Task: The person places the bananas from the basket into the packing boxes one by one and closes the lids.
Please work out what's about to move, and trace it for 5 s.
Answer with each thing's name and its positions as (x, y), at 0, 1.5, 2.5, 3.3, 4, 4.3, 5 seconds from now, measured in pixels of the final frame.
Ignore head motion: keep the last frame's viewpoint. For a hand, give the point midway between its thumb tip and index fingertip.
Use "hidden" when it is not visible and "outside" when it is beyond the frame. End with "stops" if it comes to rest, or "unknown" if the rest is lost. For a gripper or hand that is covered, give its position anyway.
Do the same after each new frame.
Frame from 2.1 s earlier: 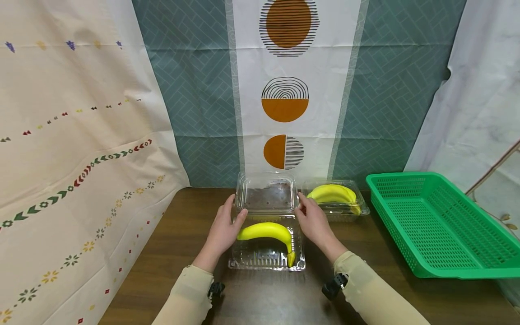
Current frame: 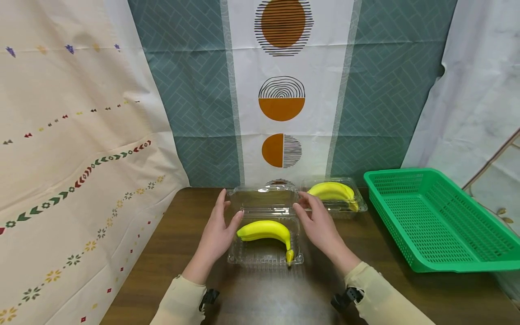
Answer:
left hand: (231, 201) (233, 228) (237, 238) (232, 243) (230, 249) (230, 257) (229, 259)
right hand: (294, 199) (298, 222) (295, 234) (297, 238) (298, 244) stops

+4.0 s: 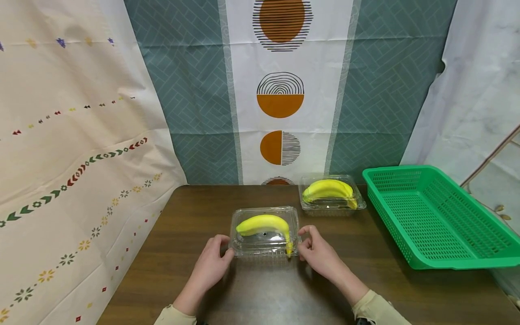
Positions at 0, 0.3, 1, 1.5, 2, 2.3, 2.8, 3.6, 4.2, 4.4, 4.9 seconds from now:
left hand: (228, 247) (228, 255) (227, 257) (226, 257) (226, 251) (226, 240) (235, 240) (244, 254) (244, 255) (244, 254) (244, 249)
right hand: (297, 242) (297, 243) (297, 243) (297, 243) (297, 241) (298, 236) (288, 240) (281, 259) (281, 260) (280, 258) (280, 252)

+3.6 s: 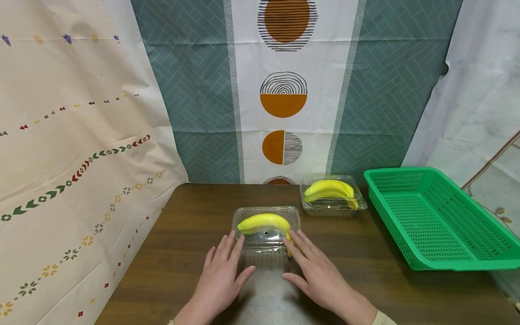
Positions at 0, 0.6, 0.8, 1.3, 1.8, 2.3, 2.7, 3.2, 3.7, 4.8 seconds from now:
clear plastic clamshell box with banana: (266, 232) (266, 232) (265, 230) (266, 225) (266, 220) (265, 215) (265, 209) (267, 204) (267, 199) (268, 194)
left hand: (246, 252) (246, 253) (245, 252) (245, 247) (246, 240) (246, 234) (247, 227) (249, 218) (250, 213) (251, 207)
right hand: (282, 258) (281, 258) (281, 257) (281, 251) (280, 244) (280, 236) (279, 229) (279, 222) (279, 216) (279, 210)

